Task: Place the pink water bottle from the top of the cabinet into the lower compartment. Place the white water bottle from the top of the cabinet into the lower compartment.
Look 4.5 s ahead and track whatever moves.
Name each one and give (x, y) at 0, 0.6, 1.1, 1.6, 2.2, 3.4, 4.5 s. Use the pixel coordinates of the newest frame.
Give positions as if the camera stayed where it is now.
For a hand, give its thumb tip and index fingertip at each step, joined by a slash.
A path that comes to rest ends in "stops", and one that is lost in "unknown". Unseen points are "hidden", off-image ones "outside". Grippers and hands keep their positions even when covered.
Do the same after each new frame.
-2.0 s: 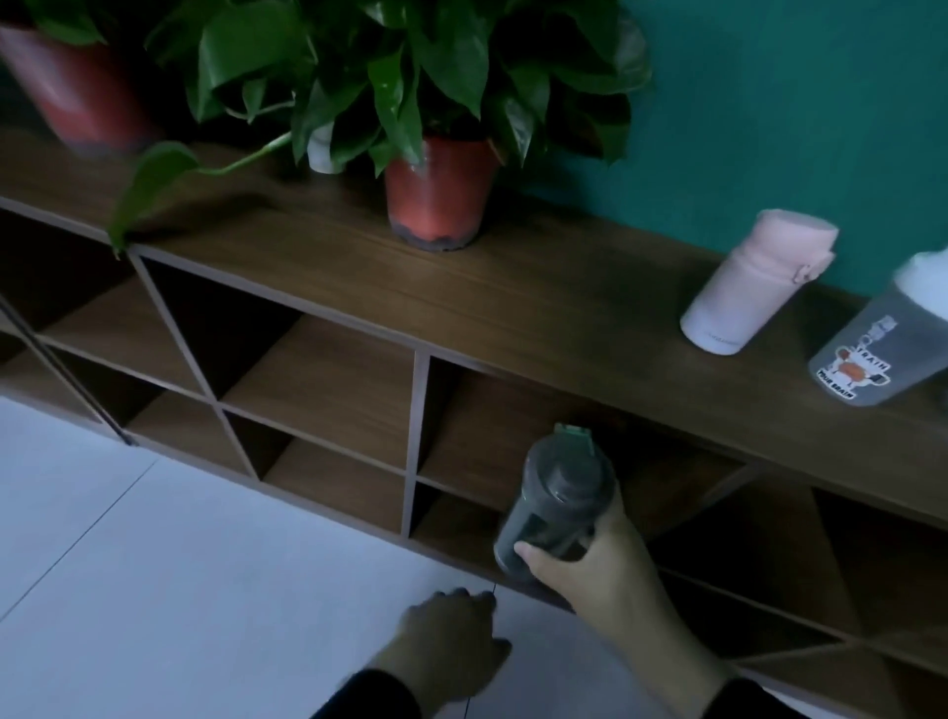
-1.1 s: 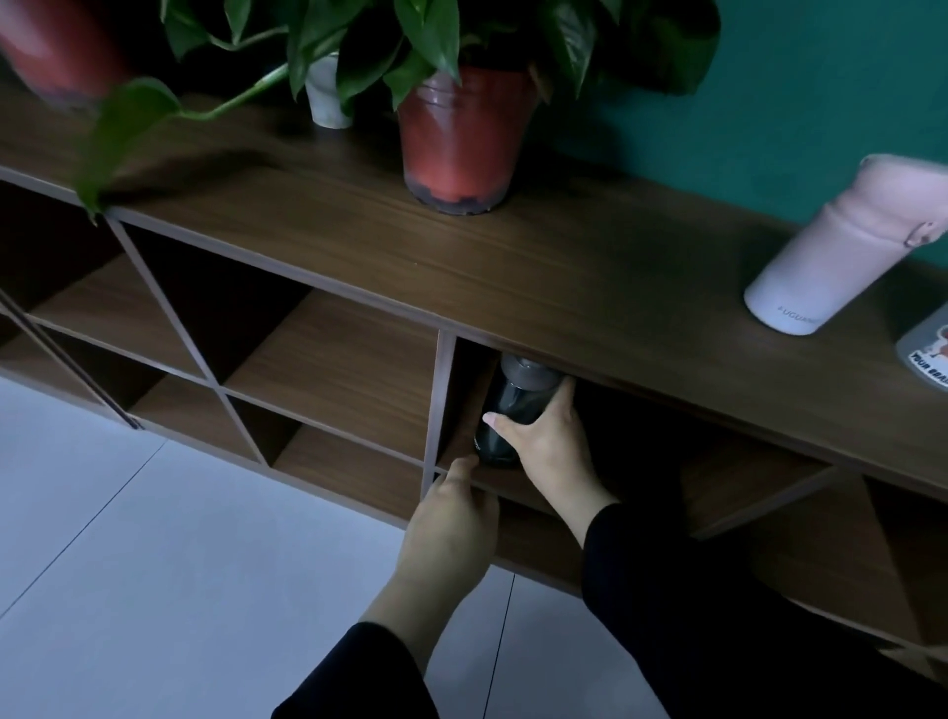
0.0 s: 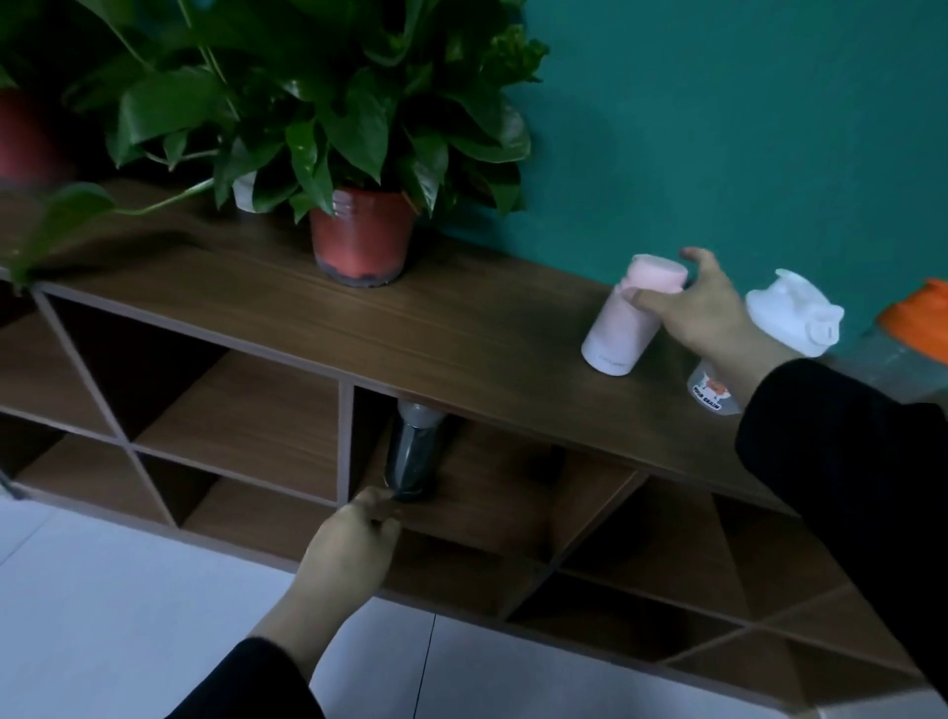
pink water bottle: (633, 314) (554, 473) (500, 497) (503, 478) stops
white-lidded shaker bottle with sticker: (763, 341) (763, 341) (763, 341) (763, 341) (763, 341) (757, 348) (651, 543)
left hand: (393, 518)/(393, 494) (387, 515)/(389, 486) (403, 518)/(400, 491) (414, 513)/(416, 492) (422, 512)/(423, 498) (498, 554)/(491, 534) (490, 565)/(487, 551)
right hand: (625, 290)/(675, 254) (538, 480)/(583, 400) (479, 498)/(524, 458) (480, 473)/(520, 447) (480, 474)/(511, 443) (740, 321)/(801, 295) (650, 555)/(681, 505)

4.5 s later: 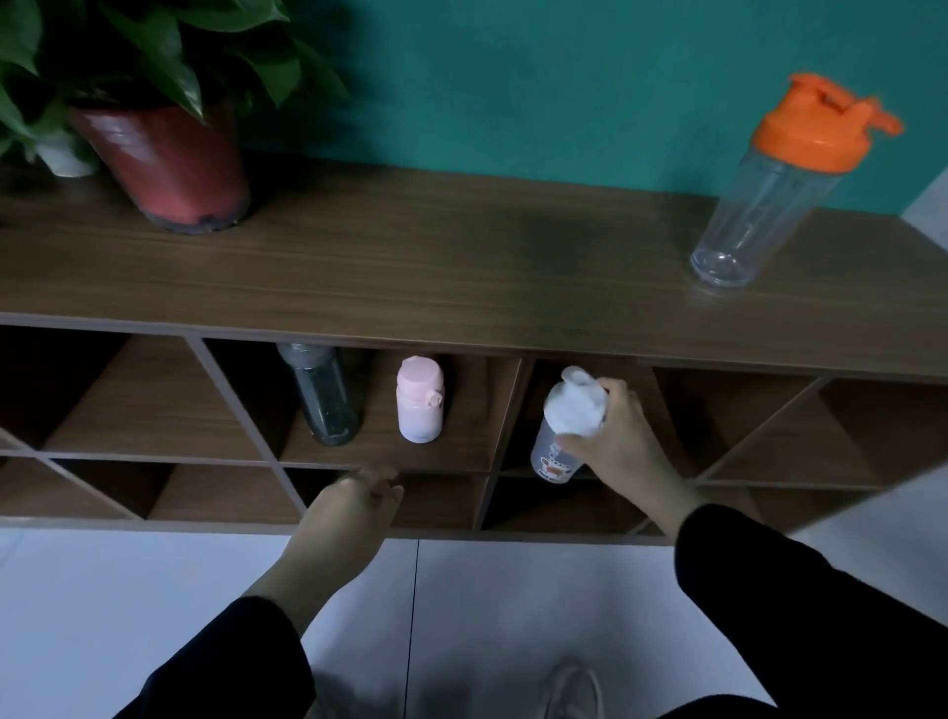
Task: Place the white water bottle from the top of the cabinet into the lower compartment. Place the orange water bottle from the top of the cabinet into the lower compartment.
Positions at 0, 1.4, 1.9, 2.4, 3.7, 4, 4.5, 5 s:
white-lidded shaker bottle with sticker: (567, 427) (550, 405) stops
clear bottle with orange lid: (778, 185) (778, 185) (774, 188) (818, 216) (650, 409) stops

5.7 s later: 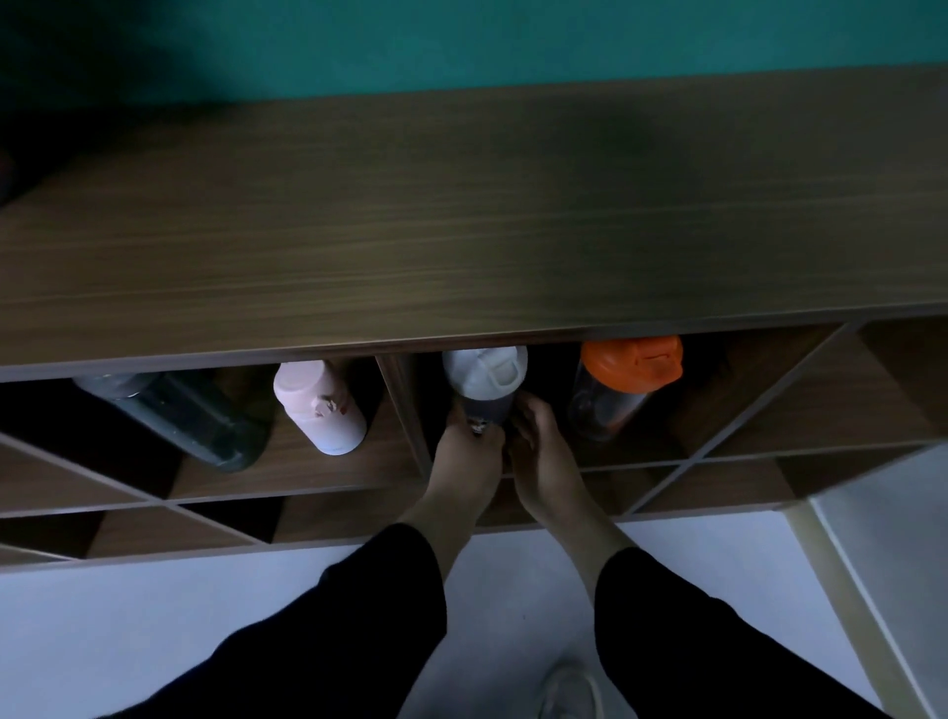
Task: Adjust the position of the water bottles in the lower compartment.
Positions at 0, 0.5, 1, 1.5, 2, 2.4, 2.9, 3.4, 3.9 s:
left hand: (493, 431)/(476, 394) (488, 431)/(465, 394) (497, 438)/(485, 401) (299, 500)/(311, 514) (308, 441)/(310, 414) (323, 439)/(315, 398) (175, 473)/(203, 473) (184, 460)/(167, 416) (160, 471)/(162, 437)
right hand: (517, 411)/(507, 394) (498, 430)/(510, 374) (514, 436)/(517, 387) (388, 548)/(400, 579) (331, 461)/(352, 397) (327, 466)/(342, 399) (310, 482)/(325, 450) (208, 465)/(229, 415) (213, 447)/(243, 415)

